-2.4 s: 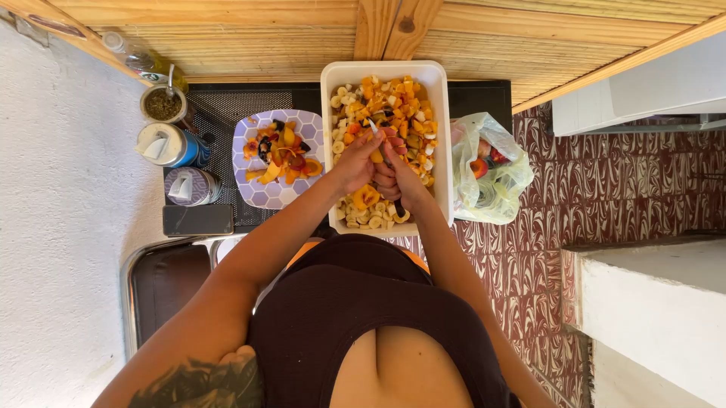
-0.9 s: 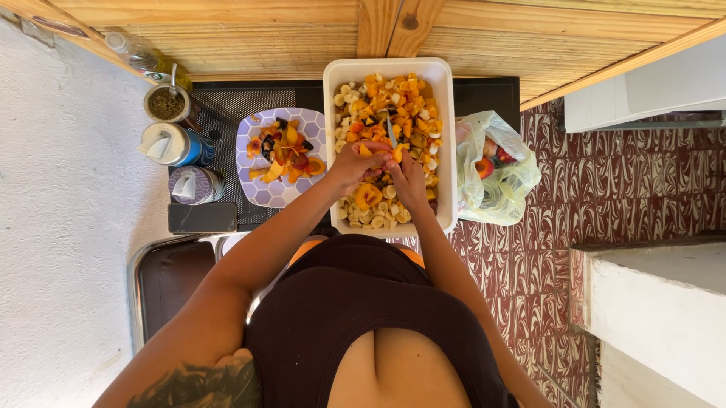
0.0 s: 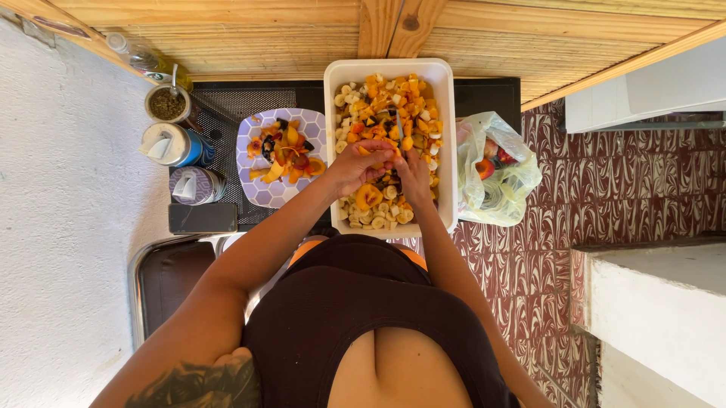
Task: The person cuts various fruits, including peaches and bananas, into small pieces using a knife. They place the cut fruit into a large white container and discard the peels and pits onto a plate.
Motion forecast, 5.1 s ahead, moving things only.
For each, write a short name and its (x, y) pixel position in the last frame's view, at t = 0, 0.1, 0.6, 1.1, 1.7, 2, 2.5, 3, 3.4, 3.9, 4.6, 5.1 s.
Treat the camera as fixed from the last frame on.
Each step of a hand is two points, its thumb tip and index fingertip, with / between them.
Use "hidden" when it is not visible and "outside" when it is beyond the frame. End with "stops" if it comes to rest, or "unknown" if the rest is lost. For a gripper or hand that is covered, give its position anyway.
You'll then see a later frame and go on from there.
small knife with black handle: (402, 145) (395, 146) (398, 143) (404, 143) (395, 141) (406, 141) (404, 140) (397, 142) (414, 148) (416, 182) (418, 170) (406, 179)
peeled peach wedge: (366, 150) (368, 151) (379, 142) (387, 146) (383, 147) (392, 147) (394, 137) (393, 142) hidden hidden hidden hidden
peach chunk with pit: (369, 197) (369, 197) (369, 197) (369, 197) (369, 197) (369, 197) (369, 197) (369, 197) (373, 192) (379, 199) (414, 182) (407, 175)
left hand: (391, 153)/(391, 148) (392, 153)/(392, 148) (386, 140)/(389, 134) (381, 142)/(389, 136) (390, 146)/(386, 147) (389, 142)/(387, 145) (388, 142)/(388, 144) (392, 144)/(392, 147) (378, 192)/(375, 174) (377, 210)/(384, 191) (407, 197)/(411, 182) (402, 194)/(405, 177)
right hand: (402, 152)/(394, 152) (402, 152)/(391, 166) (399, 139)/(397, 172) (411, 139)/(404, 168) (402, 144)/(388, 167) (411, 142)/(398, 167) (409, 143)/(394, 164) (402, 142)/(394, 167) (418, 143)/(411, 175) (415, 180)/(417, 202) (409, 186)/(408, 182) (399, 174)/(404, 205)

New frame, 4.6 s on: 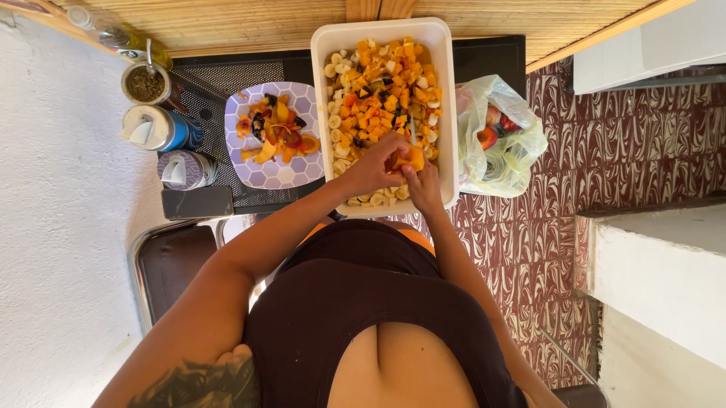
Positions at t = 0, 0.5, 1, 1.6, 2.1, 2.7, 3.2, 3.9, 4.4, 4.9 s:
small knife with black handle: (414, 145) (401, 155) (398, 152) (400, 151) (401, 145) (436, 141) (457, 149) (394, 139) (393, 125) (391, 126)
peach chunk with pit: (410, 159) (402, 152) (399, 151) (399, 150) (397, 144) hidden hidden (365, 167) stops
small peach piece: hidden hidden hidden hidden hidden hidden hidden (385, 138) (383, 131) (387, 124)
left hand: (403, 174)/(406, 158) (398, 172)/(401, 153) (392, 168)/(396, 151) (392, 167)/(394, 152) (397, 161)/(398, 136) (375, 161)/(380, 153) (376, 159)/(375, 163) (393, 143)/(390, 134) (387, 135)/(385, 127) (387, 127)/(385, 122)
right hand: (405, 163)/(405, 157) (395, 150)/(401, 183) (399, 146)/(398, 180) (404, 147)/(400, 179) (403, 140)/(403, 175) (443, 133)/(435, 164) (465, 145)/(448, 169) (399, 138)/(394, 170) (396, 131)/(386, 156) (392, 122)/(394, 160)

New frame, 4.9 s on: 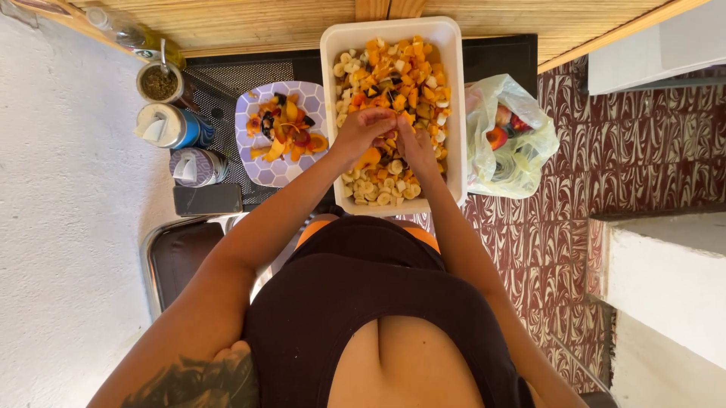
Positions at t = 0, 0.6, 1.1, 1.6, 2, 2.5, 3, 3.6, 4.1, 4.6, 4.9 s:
small knife with black handle: (400, 120) (399, 128) (401, 154) (412, 140) (409, 145) (394, 149) (401, 140) (405, 119) (398, 130) (401, 136) (413, 123)
peach chunk with pit: (370, 158) (370, 158) (384, 167) (403, 152) (400, 142) (387, 139) (372, 177) stops
peeled peach slice: hidden hidden hidden hidden hidden hidden (395, 127) (399, 127) (398, 123) (379, 127) (382, 125)
left hand: (396, 121)/(395, 116) (372, 170)/(371, 150) (378, 174)/(385, 158) (401, 168)/(403, 148) (401, 158)/(401, 141) (393, 157)/(400, 125) (393, 139)/(399, 126) (398, 135)/(405, 134) (400, 115)/(415, 111) (392, 120)/(396, 109) (394, 120)/(395, 117)
right hand: (402, 115)/(403, 155) (399, 129)/(407, 156) (385, 177)/(406, 173) (394, 166)/(415, 147) (405, 147)/(410, 172) (394, 143)/(402, 182) (404, 134)/(415, 168) (402, 130)/(405, 133) (397, 121)/(397, 162) (406, 123)/(409, 156) (393, 134)/(407, 145)

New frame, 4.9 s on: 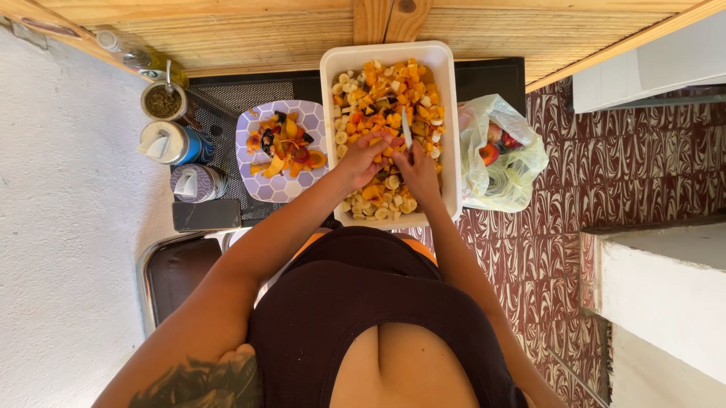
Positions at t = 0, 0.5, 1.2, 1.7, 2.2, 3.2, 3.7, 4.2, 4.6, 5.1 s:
small knife with black handle: (408, 141) (393, 142) (391, 141) (407, 142) (413, 136) (400, 138) (400, 143) (410, 152) (423, 159) (420, 148)
peach chunk with pit: (371, 193) (371, 193) (371, 193) (371, 193) (371, 193) (371, 193) (371, 193) (379, 186) (384, 182) (389, 166)
peeled peach slice: (379, 143) (369, 146) (370, 143) (375, 142) (380, 137) (389, 142) (393, 139) hidden hidden hidden
left hand: (391, 137)/(392, 135) (391, 140)/(388, 138) (394, 143)/(388, 142) (376, 133)/(380, 121) (375, 139)/(378, 126) (392, 138)/(388, 133) (402, 142)/(395, 136) (370, 204)/(381, 186) (381, 184)/(381, 177) (390, 165)/(389, 153)
right hand: (390, 151)/(403, 161) (394, 144)/(396, 172) (396, 146)/(389, 169) (413, 131)/(406, 165) (407, 131)/(416, 161) (405, 137)/(400, 166) (407, 135)/(399, 164) (412, 142)/(409, 173) (424, 157)/(417, 181) (409, 155)/(416, 156)

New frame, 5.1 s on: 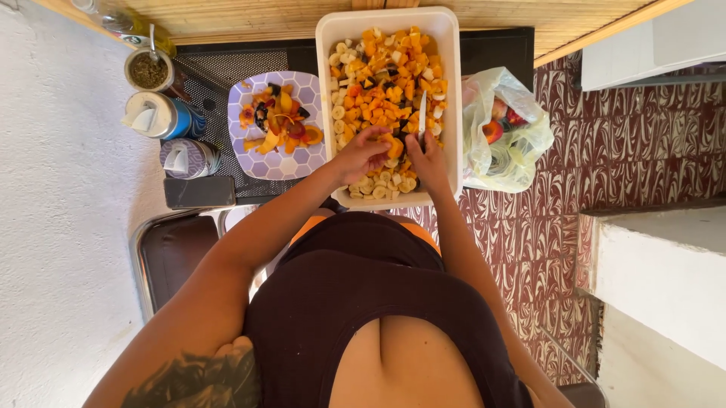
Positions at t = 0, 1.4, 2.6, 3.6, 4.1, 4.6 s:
small knife with black handle: (422, 127) (388, 123) (386, 122) (377, 132) (414, 126) (435, 142)
peach chunk with pit: (389, 146) (378, 141) (379, 138) (368, 146) (312, 113) (274, 124)
left hand: (390, 145)/(389, 132) (388, 135)/(387, 124) (381, 134)/(381, 136) (374, 118)/(367, 144) (314, 126)/(319, 101) (378, 158)/(384, 152)
right hand: (410, 134)/(417, 136) (390, 132)/(404, 162) (368, 147)/(390, 131) (375, 136)/(398, 157) (422, 125)/(415, 159) (438, 143)/(431, 169)

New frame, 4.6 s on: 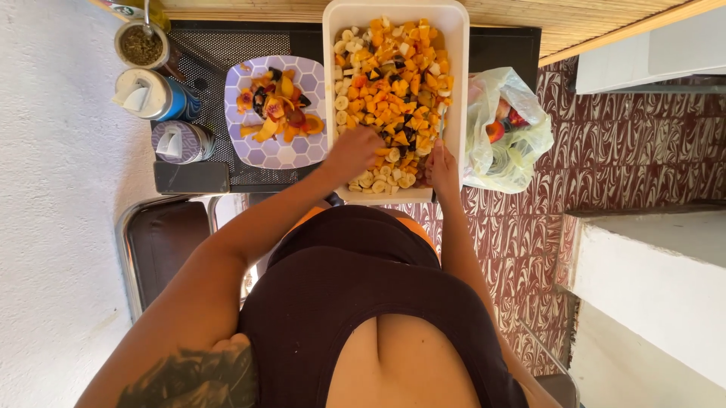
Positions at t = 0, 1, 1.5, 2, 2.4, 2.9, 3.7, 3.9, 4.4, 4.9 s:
small knife with black handle: (439, 137) (402, 128) (442, 148) (423, 132) (420, 135) (414, 122) (404, 135) (406, 131) (411, 151) (408, 138)
small orange fruit chunk: hidden hidden hidden hidden hidden (378, 120) (393, 138) (401, 132) (405, 141) (404, 134)
left hand: (379, 150)/(385, 144) (380, 144)/(386, 139) (399, 147)/(409, 141) (415, 138)/(417, 133) (421, 131)/(411, 126) (380, 129)/(379, 113) (400, 151)/(391, 94) (399, 147)/(402, 98) (412, 149)/(403, 141) (413, 142)/(410, 121)
right hand: (442, 138)/(433, 164) (390, 141)/(408, 140) (427, 149)/(430, 151) (429, 134)/(415, 153) (428, 124)/(415, 154) (416, 109)/(413, 146) (401, 138)/(401, 161) (401, 133)/(399, 156) (415, 131)/(401, 158) (416, 142)/(396, 163)

